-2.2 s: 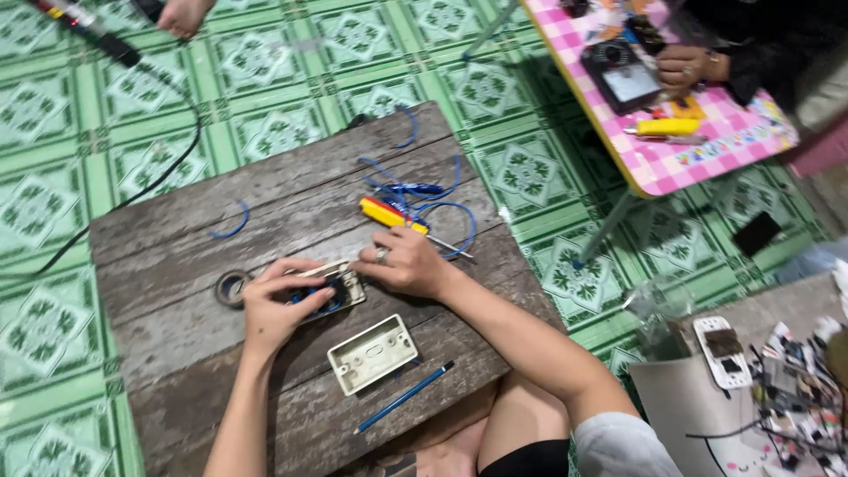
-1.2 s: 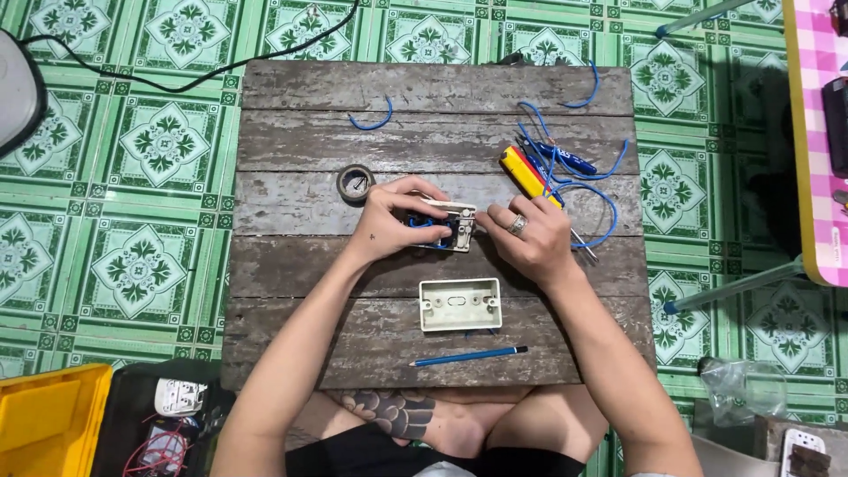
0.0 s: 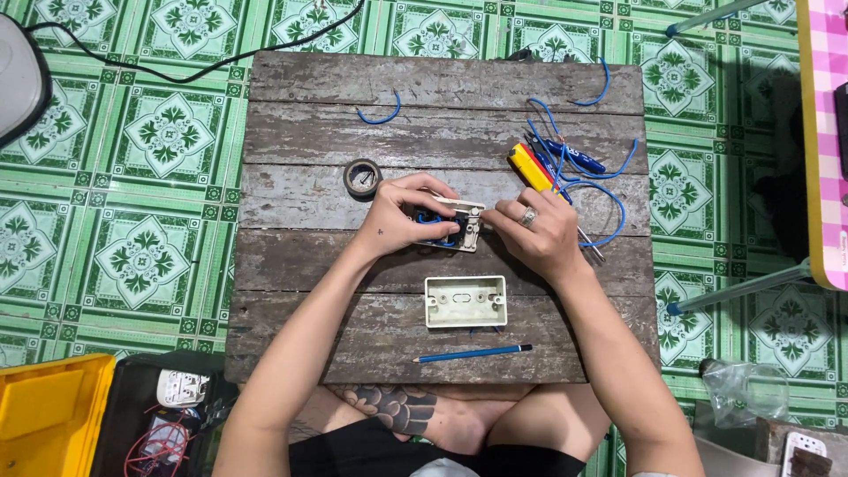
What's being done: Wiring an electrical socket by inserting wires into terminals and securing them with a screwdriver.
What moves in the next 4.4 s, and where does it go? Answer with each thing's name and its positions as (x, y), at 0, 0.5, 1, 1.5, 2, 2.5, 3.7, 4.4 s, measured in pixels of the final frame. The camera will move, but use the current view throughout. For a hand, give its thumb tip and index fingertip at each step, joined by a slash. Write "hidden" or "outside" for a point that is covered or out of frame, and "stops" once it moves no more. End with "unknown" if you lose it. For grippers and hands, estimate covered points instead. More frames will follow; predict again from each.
small green screwdriver: hidden hidden (512, 214) (490, 218) (511, 219) hidden hidden hidden

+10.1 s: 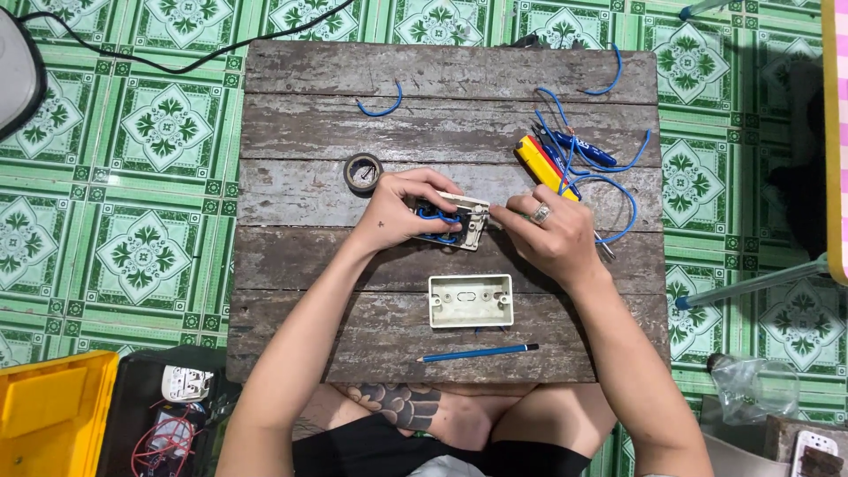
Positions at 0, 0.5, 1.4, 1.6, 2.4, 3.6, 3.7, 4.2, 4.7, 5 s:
small green screwdriver: (493, 220) (494, 217) (519, 220) (517, 218) (514, 206) (497, 228) (497, 228) (497, 228) (497, 228) hidden
large yellow and red screwdriver: (545, 171) (545, 171) (545, 171) (545, 171) (545, 171) (590, 165) (573, 174) (529, 185) (499, 170) (488, 181)
left hand: (460, 229)/(455, 212) (461, 228)/(458, 211) (466, 242)/(470, 198) (467, 240)/(472, 197) (464, 240)/(473, 195) (461, 231)/(456, 218) stops
right hand: (503, 206)/(498, 211) (499, 205)/(497, 212) (502, 206)/(501, 205) (502, 205)/(501, 202) (510, 203)/(503, 192) (586, 184)/(607, 148) (566, 195)/(593, 157) (512, 209)/(545, 173) (466, 210)/(470, 187) (460, 215)/(466, 204)

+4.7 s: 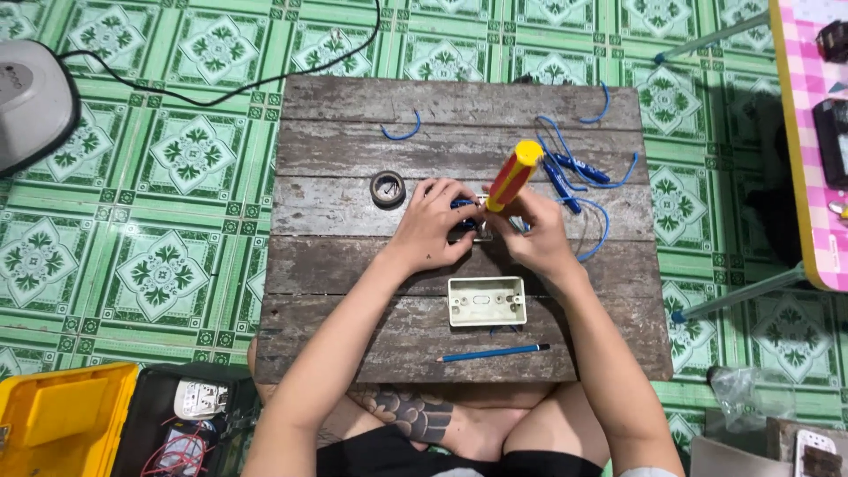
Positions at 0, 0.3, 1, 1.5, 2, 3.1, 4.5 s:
large yellow and red screwdriver: (510, 180) (500, 192) (511, 178) (510, 197) (503, 208) (508, 197) (506, 199)
left hand: (474, 234)/(473, 219) (473, 236)/(475, 219) (475, 236)/(473, 221) (472, 236)/(472, 222) (471, 237)/(474, 216) (467, 236)/(482, 193) (467, 238)/(478, 196)
right hand: (486, 211)/(490, 190) (479, 217)/(486, 206) (484, 214)/(488, 206) (482, 223)/(485, 218) (477, 225)/(480, 222) (481, 222)/(485, 218) (474, 225)/(480, 218)

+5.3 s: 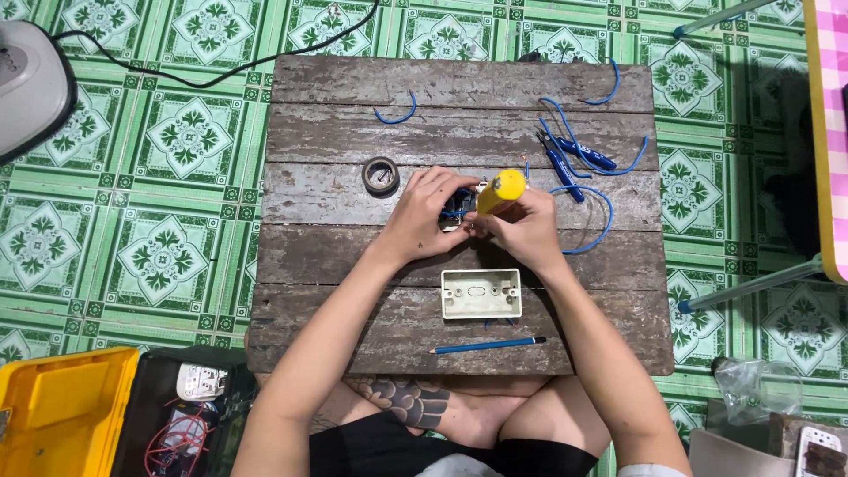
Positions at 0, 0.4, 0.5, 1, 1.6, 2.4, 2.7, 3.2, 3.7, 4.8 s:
large yellow and red screwdriver: (498, 193) (509, 182) (512, 187) (522, 181) (596, 113) (644, 147) (540, 116) (535, 137) (528, 136) (528, 136)
left hand: (466, 227)/(479, 184) (464, 226)/(478, 183) (464, 225)/(476, 182) (465, 223)/(476, 181) (468, 228)/(477, 189) (475, 230)/(477, 174) (471, 231)/(481, 179) (475, 219)/(473, 174) (475, 216)/(470, 173) (468, 189)/(466, 191)
right hand: (470, 213)/(478, 211) (470, 216)/(477, 208) (468, 218)/(473, 211) (476, 206)/(477, 205) (552, 163)/(547, 157) (574, 174)/(560, 162) (532, 162)/(529, 165) (543, 176)/(547, 175) (515, 184)/(526, 191) (486, 202)/(486, 202)

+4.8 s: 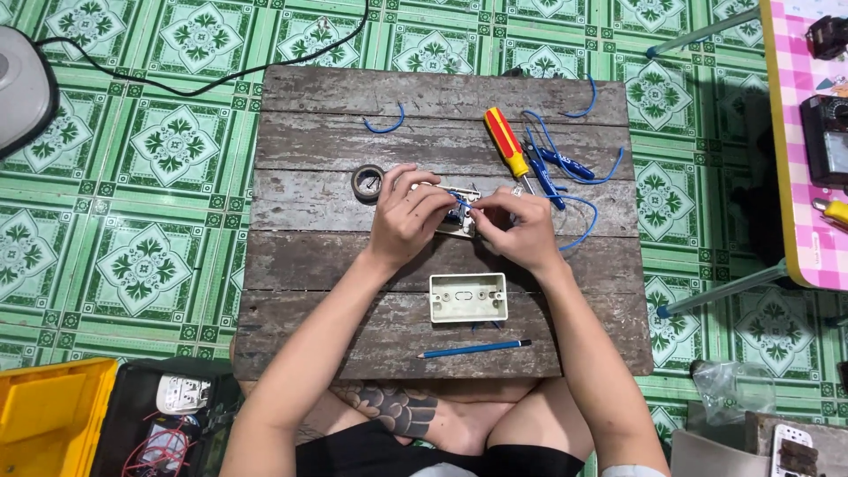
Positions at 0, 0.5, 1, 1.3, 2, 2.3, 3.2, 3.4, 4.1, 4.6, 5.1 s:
white electrical socket with blue wiring: (445, 211) (445, 212) (463, 211) (464, 216) (471, 214) stops
long blue wire: (594, 213) (595, 215) (613, 220) (622, 221) (608, 217) (604, 215) (575, 180) (566, 162) (539, 124) (556, 175) (560, 229)
left hand: (456, 198)/(454, 200) (457, 209)/(454, 182) (456, 199)/(463, 196) (458, 202)/(461, 200) (457, 201)/(463, 199) (453, 202)/(461, 200) (471, 220)/(454, 190) (471, 217)/(453, 190) (443, 185)/(422, 162) (469, 207)/(466, 185) (482, 216)/(481, 219)
right hand: (473, 210)/(473, 211) (474, 213)/(475, 212) (482, 207)/(483, 207) (487, 202)/(489, 202) (495, 199)/(484, 194) (489, 197)/(488, 190) (509, 216)/(496, 205) (505, 213)/(490, 202) (462, 226)/(456, 222) (493, 196)/(490, 181) (486, 206)/(485, 201)

